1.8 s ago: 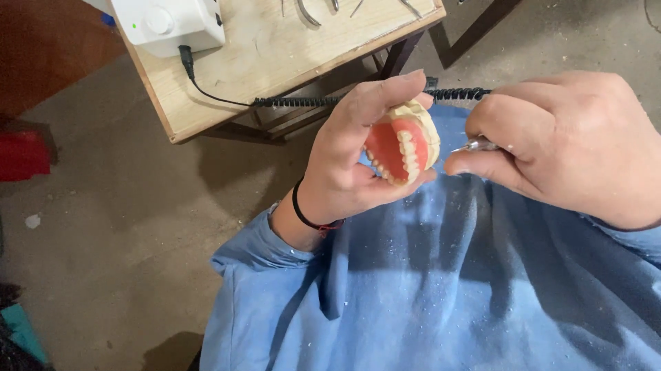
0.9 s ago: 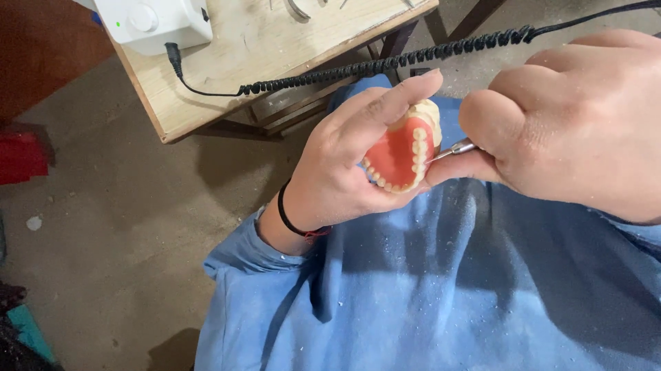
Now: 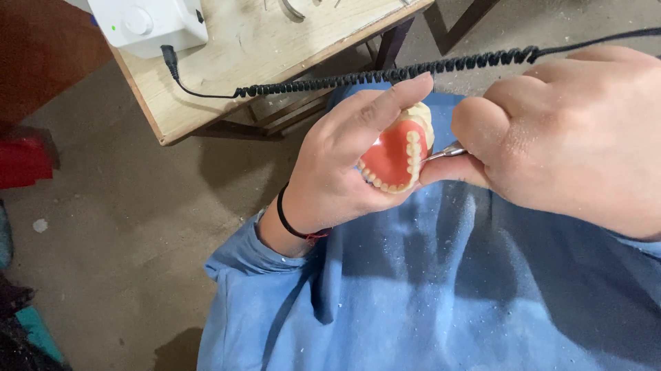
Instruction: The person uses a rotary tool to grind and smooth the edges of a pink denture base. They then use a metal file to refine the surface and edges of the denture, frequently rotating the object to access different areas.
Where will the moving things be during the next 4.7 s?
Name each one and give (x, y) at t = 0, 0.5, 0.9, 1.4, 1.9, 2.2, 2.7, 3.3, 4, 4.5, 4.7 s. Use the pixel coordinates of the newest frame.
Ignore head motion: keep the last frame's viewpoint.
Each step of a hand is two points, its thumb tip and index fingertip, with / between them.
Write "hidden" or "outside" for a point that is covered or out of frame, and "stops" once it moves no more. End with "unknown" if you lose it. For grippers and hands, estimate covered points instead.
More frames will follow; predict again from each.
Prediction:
left hand: (425, 167)/(420, 86) (420, 154)/(412, 81) (426, 143)/(401, 83) (426, 151)/(398, 85) (423, 152)/(410, 87) (421, 164)/(406, 84) (422, 173)/(423, 89) (419, 172)/(426, 91) (431, 154)/(417, 89) (428, 143)/(414, 87) (428, 145)/(414, 86)
right hand: (411, 178)/(527, 144) (418, 170)/(517, 156) (424, 169)/(508, 158) (423, 169)/(500, 154) (421, 170)/(508, 154) (429, 166)/(511, 143) (417, 173)/(529, 137) (412, 172)/(528, 135) (428, 162)/(509, 144) (435, 158)/(491, 147) (436, 161)/(490, 148)

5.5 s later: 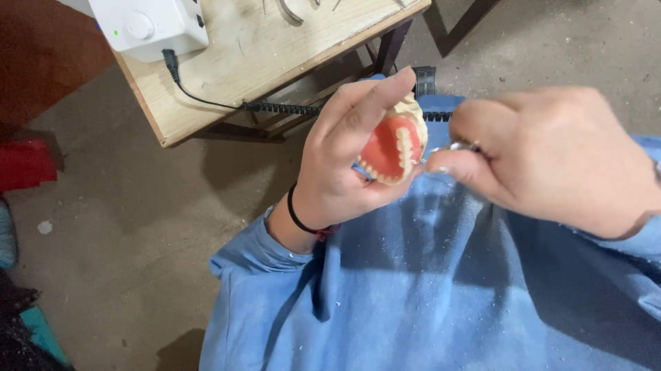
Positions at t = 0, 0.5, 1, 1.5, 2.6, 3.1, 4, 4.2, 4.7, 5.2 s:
rotary handpiece with coiled cord: (463, 146) (457, 135) (453, 136) (452, 137) (452, 143) (470, 138) (458, 144) (455, 148) stops
left hand: (419, 158)/(404, 81) (405, 165)/(415, 89) (403, 164)/(422, 91) (406, 157)/(421, 91) (420, 144)/(415, 89) (426, 174)/(397, 71) (424, 170)/(412, 84) (419, 169)/(413, 92) (415, 169)/(420, 96) (423, 167)/(415, 89)
right hand: (435, 161)/(486, 144) (414, 165)/(515, 130) (412, 164)/(510, 131) (424, 159)/(506, 136) (436, 154)/(483, 144) (440, 156)/(483, 135) (415, 175)/(521, 136) (415, 178)/(520, 140) (411, 184)/(516, 146) (422, 172)/(506, 150)

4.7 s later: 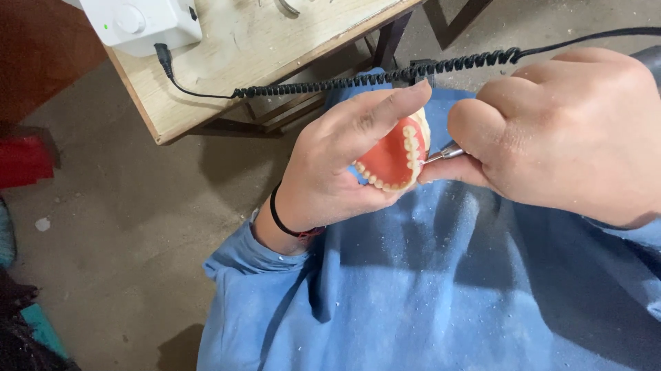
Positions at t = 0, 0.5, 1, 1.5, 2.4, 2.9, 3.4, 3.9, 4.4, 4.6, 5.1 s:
pink denture on plaster cast: (395, 151) (398, 146) (400, 140) (403, 146) (402, 146) (404, 135) (407, 139) (409, 146) (405, 125) (413, 130) (457, 124)
rotary handpiece with coiled cord: (453, 150) (456, 148) (457, 152) (462, 146) (456, 150) (457, 150) (464, 148) (462, 151) (506, 91) (524, 103) (554, 135)
left hand: (416, 167)/(422, 93) (424, 165)/(416, 86) (423, 152)/(413, 86) (421, 161)/(423, 90) (420, 165)/(430, 91) (429, 141)/(417, 83) (430, 148)/(426, 90) (433, 153)/(434, 100) (438, 158)/(408, 72) (447, 153)/(404, 97) (452, 138)/(445, 100)
right hand: (412, 183)/(519, 144) (423, 170)/(509, 147) (436, 161)/(481, 145) (425, 174)/(516, 144) (429, 170)/(505, 146) (434, 161)/(475, 153) (437, 165)/(488, 144) (434, 169)/(495, 144) (512, 98)/(476, 64) (474, 123)/(471, 92) (466, 146)/(481, 92)

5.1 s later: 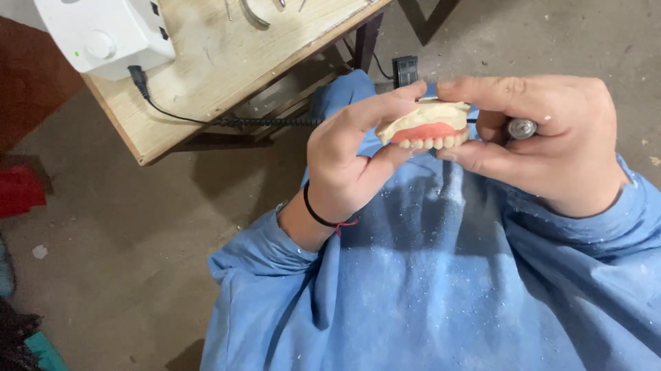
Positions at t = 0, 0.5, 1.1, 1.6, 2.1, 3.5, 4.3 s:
pink denture on plaster cast: (424, 126) (426, 145) (421, 152) (421, 150) (420, 150) (211, 60) (200, 69)
rotary handpiece with coiled cord: (519, 129) (522, 131) (534, 144) (534, 151) (525, 154) (429, 120) (371, 63)
left hand: (421, 140)/(407, 104) (420, 158)/(405, 133) (416, 158)/(398, 133) (411, 145)/(382, 127) (400, 143)/(373, 138) (227, 63)/(213, 62) (229, 43)/outside
right hand: (437, 146)/(446, 92) (440, 161)/(438, 102) (443, 188)/(437, 114) (434, 192)/(434, 119) (427, 194)/(427, 123) (421, 144)/(427, 132) (381, 92)/(396, 76)

